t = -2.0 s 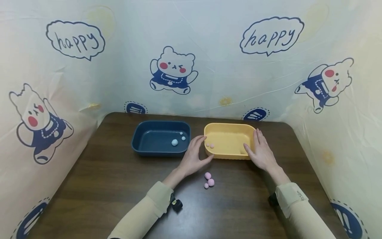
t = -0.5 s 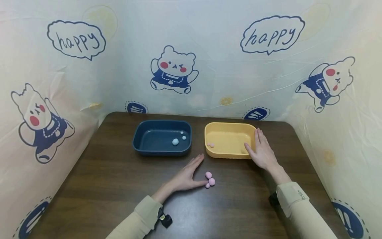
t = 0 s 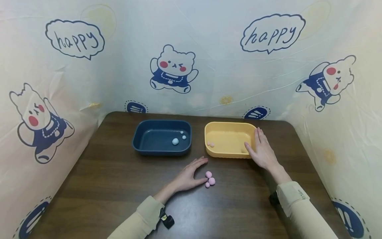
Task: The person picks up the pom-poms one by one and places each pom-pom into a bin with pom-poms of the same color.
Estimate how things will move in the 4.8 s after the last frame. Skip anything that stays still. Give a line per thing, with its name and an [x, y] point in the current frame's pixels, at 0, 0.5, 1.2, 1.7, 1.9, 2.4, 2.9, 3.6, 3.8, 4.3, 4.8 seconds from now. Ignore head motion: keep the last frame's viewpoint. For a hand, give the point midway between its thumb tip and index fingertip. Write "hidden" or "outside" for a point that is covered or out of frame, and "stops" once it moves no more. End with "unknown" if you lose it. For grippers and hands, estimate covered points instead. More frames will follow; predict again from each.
large pink pom-pom: [208, 175] [208, 175] [207, 172] [205, 168] [205, 168] [204, 165] [200, 153] [199, 147] [201, 146] [207, 142] [215, 141]
left hand: [202, 170] [204, 171] [204, 172] [203, 169] [203, 168] [200, 166] [197, 155] [196, 148] [198, 147] [204, 144] [212, 142]

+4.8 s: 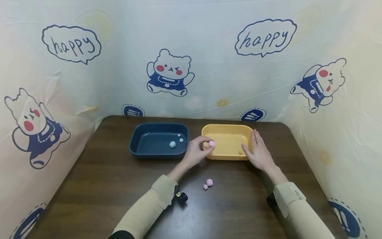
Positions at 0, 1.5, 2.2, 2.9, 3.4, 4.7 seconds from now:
large pink pom-pom: [212, 143] hidden hidden [227, 153] stops
left hand: [209, 145] [216, 140] [205, 145] [196, 162] [194, 174] [201, 185]

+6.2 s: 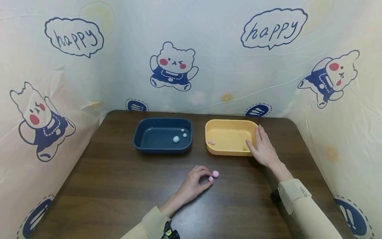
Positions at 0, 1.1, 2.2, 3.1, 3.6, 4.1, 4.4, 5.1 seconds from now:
small pink pom-pom: [211, 179] [200, 155] [207, 147] [213, 142] [215, 141] [216, 135] [217, 133] [217, 131]
left hand: [207, 179] [196, 155] [203, 148] [209, 142] [212, 141] [212, 136] [213, 133] [213, 130]

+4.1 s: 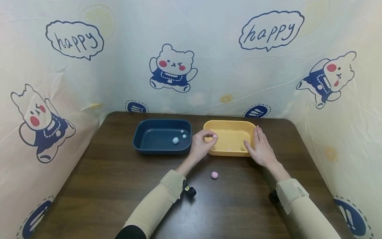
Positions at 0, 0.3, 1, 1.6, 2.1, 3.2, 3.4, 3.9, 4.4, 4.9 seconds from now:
small pink pom-pom: [215, 136] [216, 134] [216, 132] [248, 138] stops
left hand: [212, 136] [212, 134] [212, 131] [209, 136] [205, 143] [200, 163] [200, 166] [203, 171] [207, 174] [207, 176]

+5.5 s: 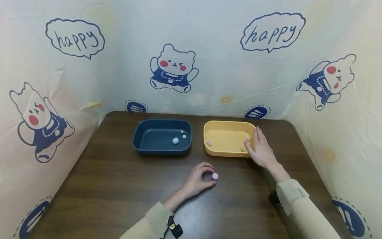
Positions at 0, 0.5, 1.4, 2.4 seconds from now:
large pink pom-pom: [215, 177] [215, 176] [216, 155] [219, 135]
left hand: [210, 178] [210, 177] [211, 156] [215, 135]

